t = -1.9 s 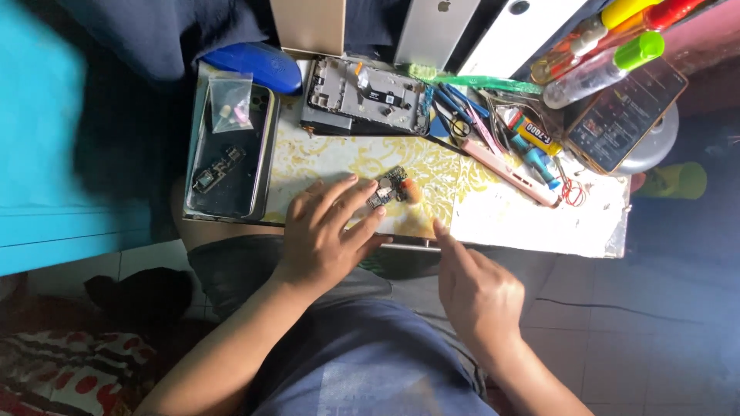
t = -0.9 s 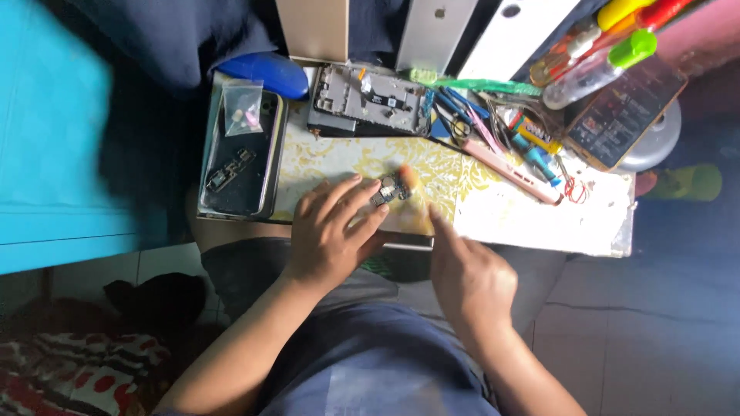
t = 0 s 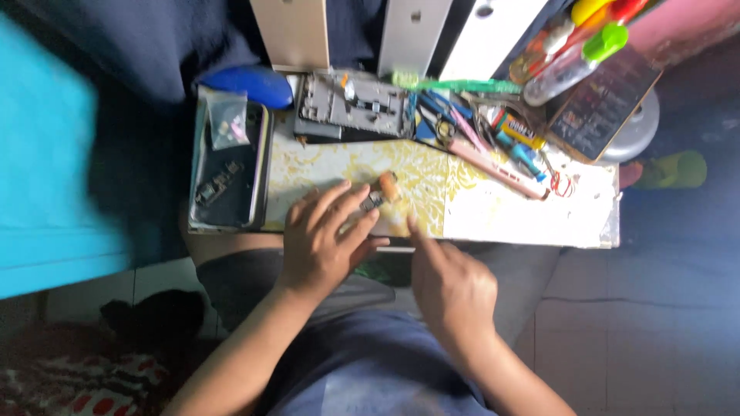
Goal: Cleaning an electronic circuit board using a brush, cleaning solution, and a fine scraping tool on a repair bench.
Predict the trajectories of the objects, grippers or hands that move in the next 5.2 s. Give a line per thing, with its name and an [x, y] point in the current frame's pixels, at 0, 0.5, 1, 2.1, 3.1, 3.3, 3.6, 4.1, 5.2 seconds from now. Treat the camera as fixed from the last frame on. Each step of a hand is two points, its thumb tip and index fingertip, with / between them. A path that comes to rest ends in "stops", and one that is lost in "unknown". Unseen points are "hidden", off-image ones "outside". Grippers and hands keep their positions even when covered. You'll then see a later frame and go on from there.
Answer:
orange toothbrush: [413, 226] [430, 207] [462, 173] [477, 175] stops
thin metal scraping tool: hidden hidden hidden [611, 197] [364, 284] [342, 280] [355, 266] [409, 239] [440, 193]
small blue circuit board: [373, 196] [381, 190] [385, 181] [382, 182] [382, 182] [382, 182] [382, 182] [382, 182] [387, 187]
left hand: [387, 239]/[378, 212] [387, 240]/[377, 214] [394, 236]/[390, 198] [419, 260]/[388, 196] [345, 271]/[364, 280] [323, 262]/[344, 274] [343, 254]/[359, 265] [412, 234]/[417, 255] [382, 246]/[393, 190]
right hand: [422, 249]/[406, 221] [442, 234]/[431, 211] [489, 203]/[501, 185] [639, 222]/[639, 226] [401, 287]/[407, 311] [370, 304]/[386, 294] [392, 273]/[393, 304] [424, 265]/[420, 247] [446, 197]/[451, 195]

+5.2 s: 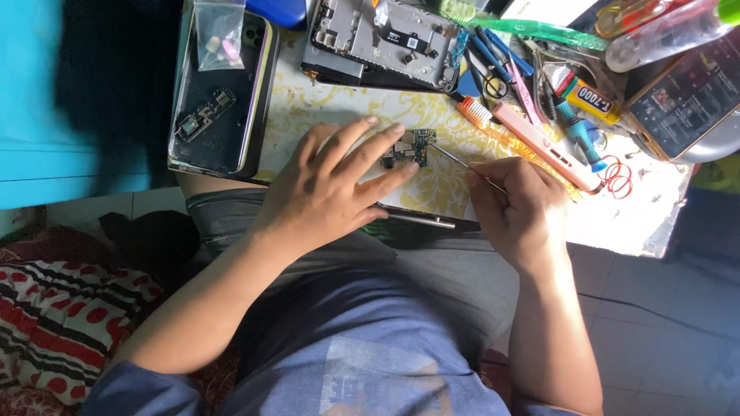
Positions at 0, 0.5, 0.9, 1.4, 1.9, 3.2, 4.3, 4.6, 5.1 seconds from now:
thin metal scraping tool: [471, 169] [463, 177] [453, 186] [453, 181] stops
left hand: [390, 217]/[416, 158] [403, 191]/[416, 159] [398, 180]/[423, 160] [397, 177]/[422, 160] [396, 171]/[423, 159] [395, 181]/[423, 159] [400, 185]/[423, 160] [399, 187]/[422, 158] [388, 194]/[420, 160]
right hand: [477, 175]/[484, 173] [468, 183]/[475, 186] [454, 186]/[467, 197] [454, 183]/[466, 191] [457, 184]/[469, 192] [456, 183]/[466, 193] [460, 179]/[471, 193] [458, 179]/[468, 192] [448, 173]/[454, 175]

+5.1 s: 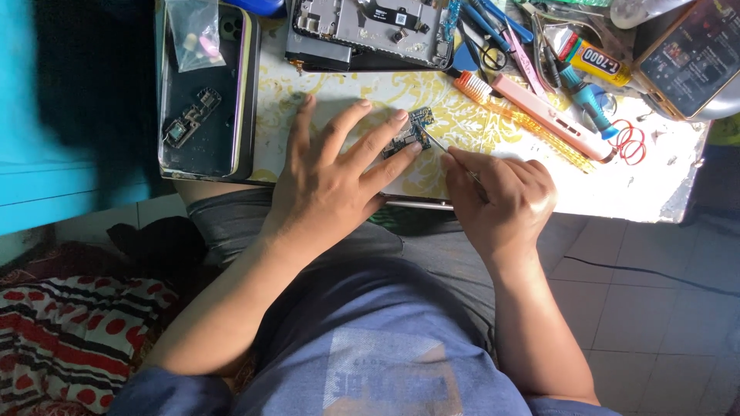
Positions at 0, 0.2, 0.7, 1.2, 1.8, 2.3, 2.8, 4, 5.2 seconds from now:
left hand: [388, 182]/[417, 143] [395, 174]/[417, 145] [396, 164]/[416, 140] [399, 164]/[418, 142] [392, 173]/[417, 145] [392, 179]/[417, 144] [391, 178]/[418, 148] [391, 184]/[421, 148] [387, 186]/[420, 150]

